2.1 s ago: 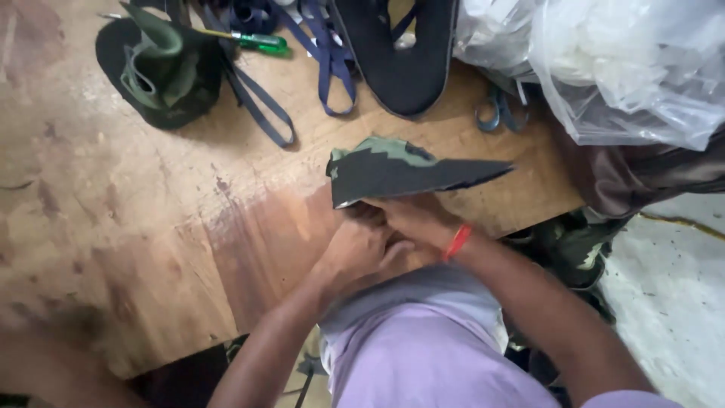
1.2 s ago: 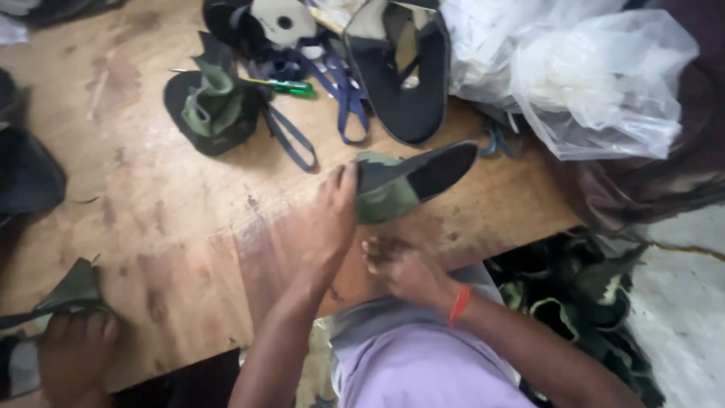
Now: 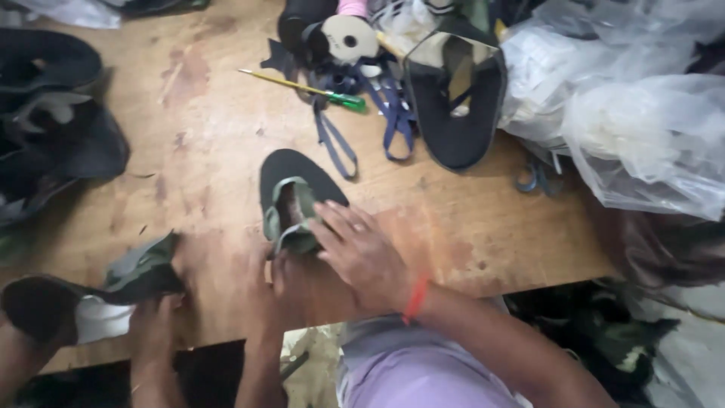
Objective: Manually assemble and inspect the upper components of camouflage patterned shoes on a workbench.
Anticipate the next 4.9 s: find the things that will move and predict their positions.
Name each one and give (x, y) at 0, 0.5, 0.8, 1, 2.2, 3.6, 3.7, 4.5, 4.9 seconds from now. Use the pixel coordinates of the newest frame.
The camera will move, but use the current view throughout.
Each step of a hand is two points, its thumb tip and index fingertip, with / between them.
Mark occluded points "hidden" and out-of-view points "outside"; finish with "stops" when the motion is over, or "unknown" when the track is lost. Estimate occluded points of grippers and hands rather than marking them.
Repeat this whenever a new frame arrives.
black and green camouflage shoe upper: (299, 204) (299, 265) (331, 261) (379, 266) (317, 206) (437, 200) (436, 201) (448, 175) (436, 189)
left hand: (280, 252)/(273, 244) (314, 318)/(299, 280) (333, 294)/(326, 262) (377, 324)/(383, 304) (372, 251)/(370, 216) (430, 267)/(438, 241) (435, 263)/(440, 232) (445, 246)/(434, 219) (440, 234)/(432, 213)
right hand: (324, 254)/(314, 221) (305, 243)/(319, 236) (388, 271)/(392, 241) (486, 288)/(442, 265) (465, 286)/(466, 278) (448, 230)/(448, 222) (446, 233)/(446, 223) (442, 209)/(444, 205) (440, 213)/(435, 213)

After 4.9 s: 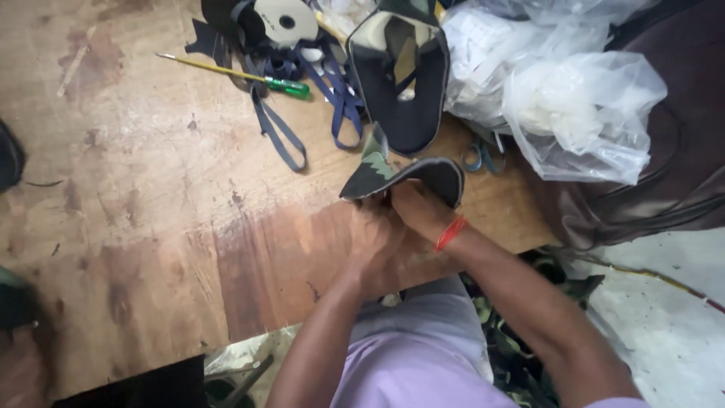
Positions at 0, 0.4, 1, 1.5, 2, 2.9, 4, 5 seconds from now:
black and green camouflage shoe upper: (394, 173) (390, 179) (397, 179) (374, 170) (382, 191) (387, 164) (388, 179) (391, 193)
left hand: (401, 217)/(391, 197) (396, 210)/(392, 184) (386, 210)/(383, 198) (362, 196)/(365, 189) (376, 233)/(390, 207) (385, 186)/(386, 181) (391, 193)/(392, 191) (374, 257)/(384, 238)
right hand: (398, 197)/(392, 197) (394, 189)/(389, 175) (394, 205)/(385, 183) (403, 222)/(393, 212) (396, 219)/(389, 204) (407, 209)/(400, 196) (403, 213)/(397, 200) (406, 216)/(395, 205)

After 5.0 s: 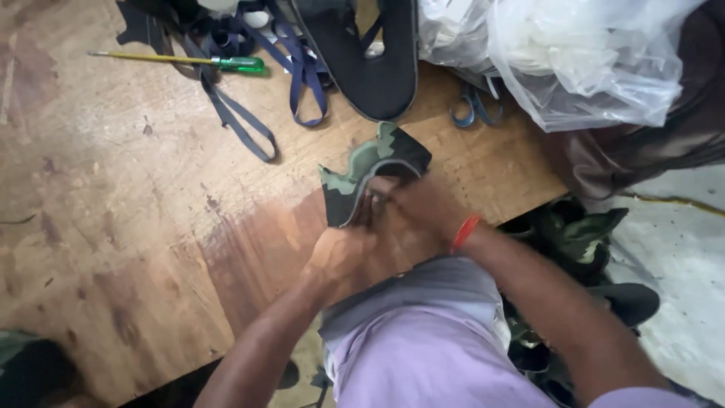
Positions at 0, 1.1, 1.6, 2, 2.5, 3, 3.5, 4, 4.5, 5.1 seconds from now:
black and green camouflage shoe upper: (369, 168) (322, 167) (341, 177) (341, 168) (349, 158) (345, 158) (353, 178) (352, 181) (347, 176) (363, 187)
left hand: (362, 237)/(370, 216) (322, 183)/(327, 162) (354, 190)/(351, 178) (357, 175)/(353, 145) (363, 167)/(363, 143) (356, 155)/(356, 137) (354, 184)/(356, 170) (350, 197)/(346, 179) (347, 210)/(347, 178) (377, 219)/(372, 199)
right hand: (388, 191)/(375, 180) (360, 180)/(357, 172) (376, 171)/(365, 159) (379, 177)/(363, 163) (388, 170)/(384, 158) (388, 177)/(382, 169) (390, 200)/(384, 190) (385, 205)/(385, 194) (351, 240)/(357, 183) (385, 190)/(376, 177)

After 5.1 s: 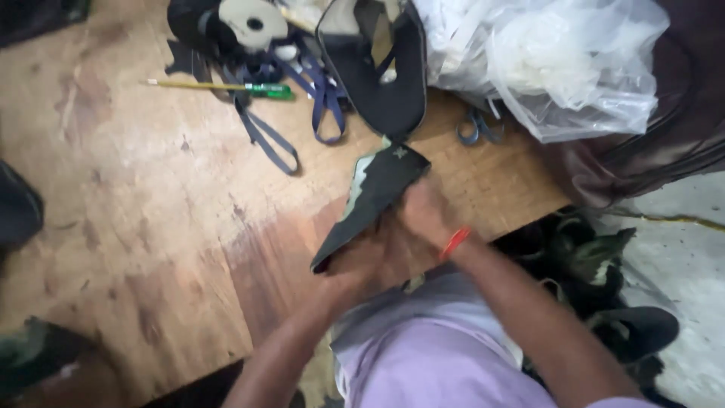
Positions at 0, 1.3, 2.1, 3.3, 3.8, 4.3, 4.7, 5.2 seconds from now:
black and green camouflage shoe upper: (372, 195) (393, 174) (392, 176) (394, 170) (394, 171) stops
left hand: (383, 225)/(380, 207) (390, 208)/(371, 173) (364, 200)/(359, 181) (366, 202)/(363, 191) (373, 196)/(375, 181) (375, 216)/(379, 197) (385, 229)/(386, 200) (410, 229)/(394, 194)
right hand: (393, 198)/(385, 186) (396, 202)/(386, 182) (391, 189)/(372, 172) (388, 173)/(385, 155) (386, 174)/(385, 159) (398, 183)/(387, 164) (408, 199)/(388, 176) (411, 216)/(396, 208)

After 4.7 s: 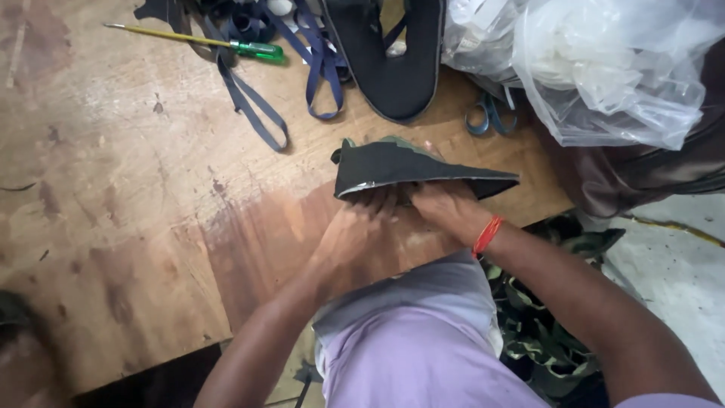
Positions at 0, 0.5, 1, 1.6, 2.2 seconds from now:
left hand: (387, 219)/(390, 189) (415, 221)/(400, 184) (414, 254)/(407, 230) (404, 249)/(402, 233) (488, 212)/(497, 163)
right hand: (415, 190)/(395, 163) (417, 208)/(401, 198) (374, 213)/(357, 197) (380, 224)/(362, 199) (398, 200)/(396, 175)

